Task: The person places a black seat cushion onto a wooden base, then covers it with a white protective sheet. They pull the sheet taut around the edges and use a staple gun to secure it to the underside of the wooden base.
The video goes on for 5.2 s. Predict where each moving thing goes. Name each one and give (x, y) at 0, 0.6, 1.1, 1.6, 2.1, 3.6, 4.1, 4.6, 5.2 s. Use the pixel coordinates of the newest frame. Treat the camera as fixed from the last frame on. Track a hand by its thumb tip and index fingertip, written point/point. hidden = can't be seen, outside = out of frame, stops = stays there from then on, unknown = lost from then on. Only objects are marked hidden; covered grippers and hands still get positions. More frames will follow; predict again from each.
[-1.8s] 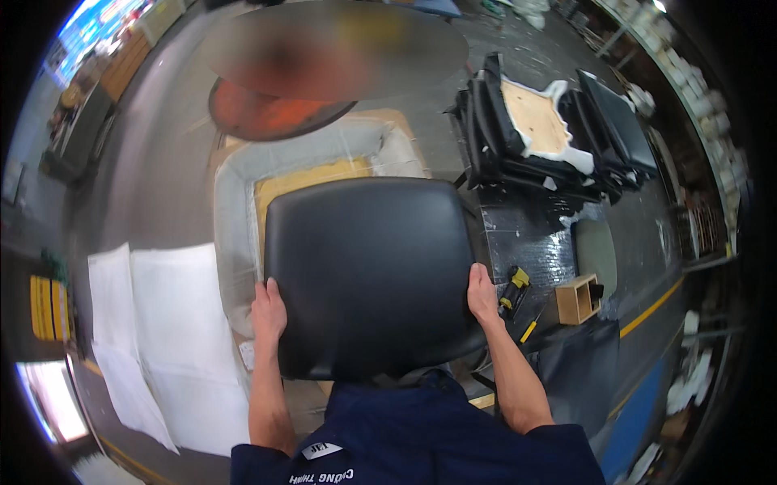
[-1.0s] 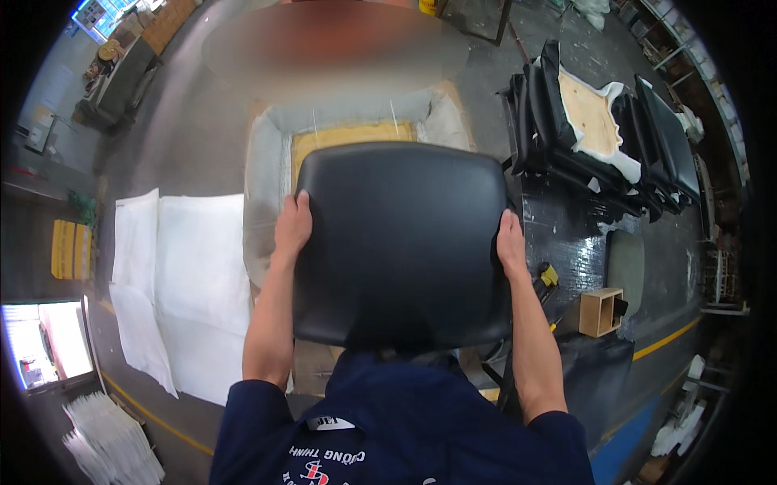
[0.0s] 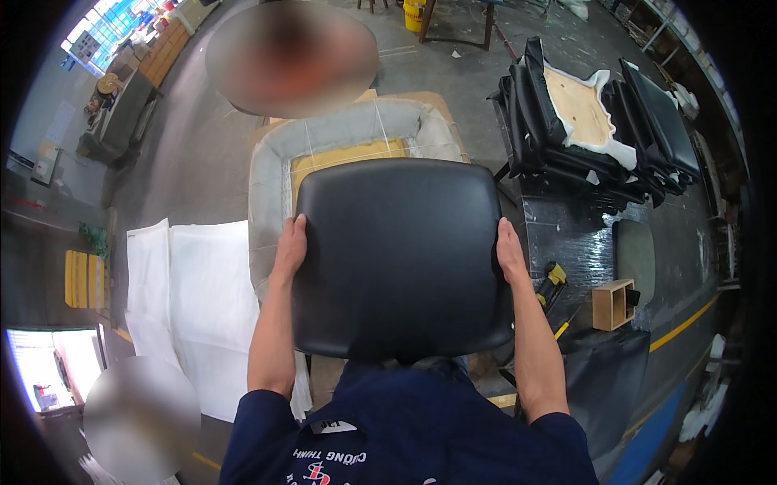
black seat cushion: (401, 255) (419, 242) (582, 144) (588, 116) (590, 109) (590, 116) stops
left hand: (300, 216)/(299, 224) (288, 232)/(288, 232) (532, 46)/(523, 38) (518, 158)/(519, 157) (427, 261)/(421, 248) (468, 264)/(469, 248) (467, 256)/(469, 244) (510, 333)/(519, 321) (557, 359)/(560, 352)
right hand: (505, 220)/(498, 222) (514, 252)/(515, 247) (605, 233)/(599, 227) (603, 147)/(598, 168) (606, 138)/(601, 155) (503, 389)/(500, 388) (528, 366)/(528, 360) (564, 382)/(582, 376) (569, 388)/(579, 378)

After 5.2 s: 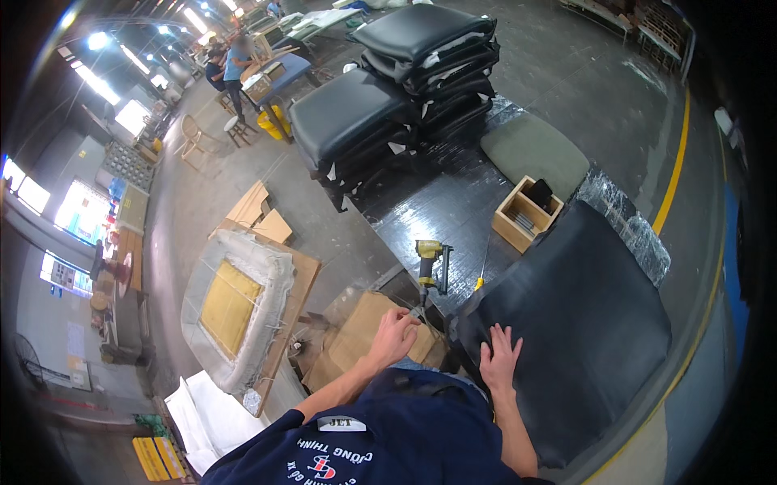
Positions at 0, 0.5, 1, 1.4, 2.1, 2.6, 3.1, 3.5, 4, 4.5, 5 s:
black leather cover sheet: (573, 325) (573, 325) (569, 334) (564, 332) (552, 323) (434, 360) (405, 329) (346, 300) (292, 372) (247, 315) (258, 315)
left hand: (414, 331)/(418, 323) (429, 325)/(435, 320) (474, 312)/(470, 327) (471, 317)/(471, 322) (408, 330)/(424, 323) (341, 359)/(332, 319) (280, 370)/(285, 368) (259, 380)/(264, 381) (209, 418)/(208, 418) (162, 315)/(153, 310) (239, 402)/(250, 399)
right hand: (485, 347)/(495, 329) (507, 342)/(514, 327) (482, 348)/(486, 335) (494, 383)/(509, 362) (449, 361)/(446, 330) (309, 446)/(280, 445) (325, 240)/(330, 186) (301, 233)/(298, 220) (263, 305)/(264, 306) (218, 222)/(221, 212) (324, 314)/(334, 316)

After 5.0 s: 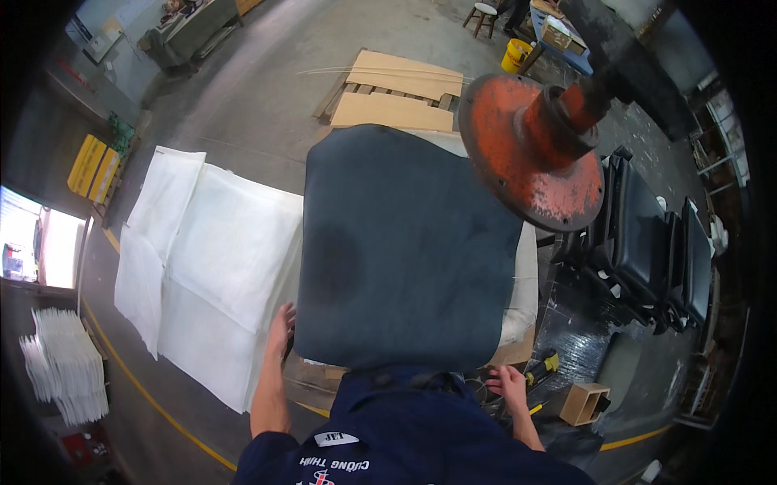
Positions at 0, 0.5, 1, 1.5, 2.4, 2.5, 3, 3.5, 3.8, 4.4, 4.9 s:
black leather cover sheet: (407, 249) (396, 255) (439, 54) (419, 217) (416, 247) (415, 247) (419, 253) (413, 250) stops
left hand: (282, 307)/(293, 306) (270, 286)/(274, 284) (209, 24)/(238, 13) (275, 227)/(283, 230) (289, 255)/(295, 266) (288, 256)/(294, 265) (289, 245)/(291, 257) (288, 244)/(298, 251) (292, 243)/(301, 249) (292, 248)/(300, 253) (289, 248)/(297, 256)
right hand: (502, 367)/(496, 367) (473, 371)/(471, 378) (625, 83)/(613, 81) (554, 262)/(541, 264) (534, 290)/(533, 287) (532, 294)/(531, 291) (534, 280)/(530, 277) stops

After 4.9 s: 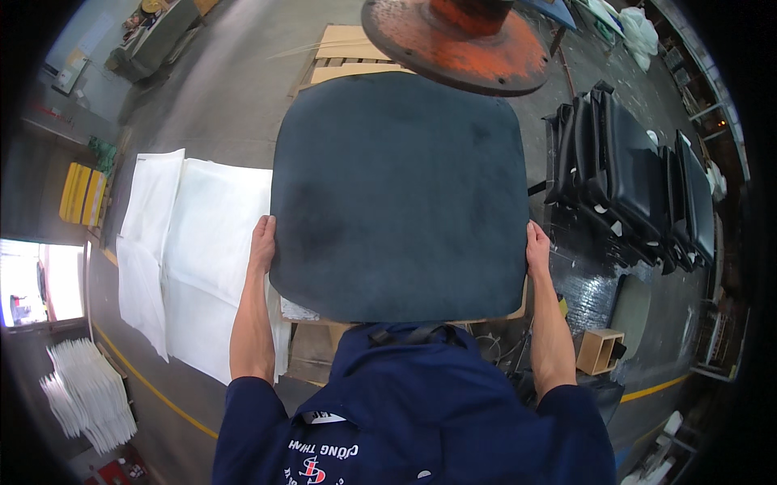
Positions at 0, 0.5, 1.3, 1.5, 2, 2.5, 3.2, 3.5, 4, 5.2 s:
left hand: (273, 215)/(283, 221) (295, 243)/(280, 218) (321, 230)/(300, 203) (309, 212)/(282, 193) (307, 211)/(280, 196) (310, 215)/(286, 192) (393, 295)/(394, 260) (332, 232)/(310, 203) (310, 207)/(285, 190) (296, 193)/(284, 189)
right hand: (530, 224)/(522, 220) (513, 248)/(525, 223) (503, 248)/(518, 224) (509, 236)/(525, 216) (511, 238)/(524, 217) (507, 242)/(521, 218) (459, 283)/(461, 255) (486, 250)/(499, 221) (507, 217)/(524, 196) (519, 209)/(531, 193)

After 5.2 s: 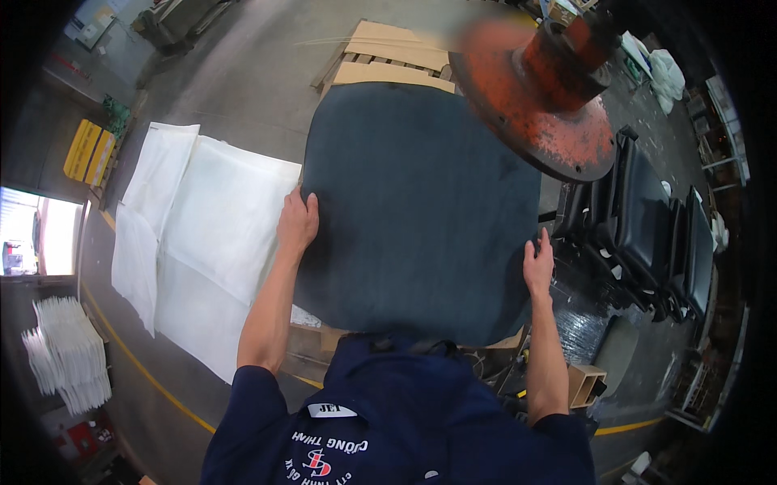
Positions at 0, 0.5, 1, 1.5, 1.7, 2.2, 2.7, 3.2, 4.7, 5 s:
left hand: (313, 195)/(300, 188) (309, 194)/(301, 193) (305, 192)/(301, 193) (303, 191)/(301, 190) (302, 189)/(302, 188) (303, 190)/(300, 186) (305, 191)/(302, 188) (308, 190)/(303, 186) (362, 292)/(358, 260) (332, 244)/(316, 214)
right hand: (530, 243)/(543, 229) (534, 235)/(540, 227) (532, 233)/(538, 226) (531, 231)/(539, 225) (531, 232)/(540, 226) (533, 231)/(537, 224) (533, 232)/(536, 225) (532, 232)/(534, 226) (471, 312)/(485, 287) (507, 283)/(527, 262)

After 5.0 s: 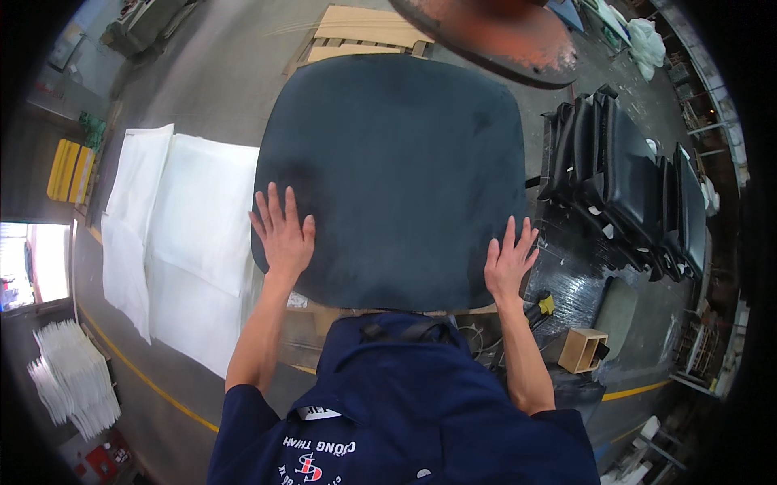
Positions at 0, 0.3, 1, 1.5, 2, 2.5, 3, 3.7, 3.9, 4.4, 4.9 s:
white padding sheet: (125, 273) (125, 273) (125, 273) (125, 273) (125, 273) (125, 273) (125, 273) (125, 273) (125, 273) (138, 287) (133, 286)
left hand: (308, 218)/(289, 189) (301, 213)/(277, 189) (286, 202)/(264, 185) (286, 201)/(259, 183) (315, 235)/(291, 205) (319, 235)/(294, 208) (297, 266)/(257, 249) (281, 370)/(276, 370) (291, 347)/(285, 346) (273, 349)/(272, 350) (269, 348)/(269, 354)
right hand: (493, 242)/(513, 219) (510, 228)/(533, 214) (514, 225)/(524, 216) (515, 228)/(534, 214) (479, 257)/(501, 232) (480, 254)/(501, 229) (461, 262)/(463, 228) (239, 314)/(237, 312) (208, 288)/(212, 289) (152, 266)/(153, 265) (141, 266)/(145, 265)

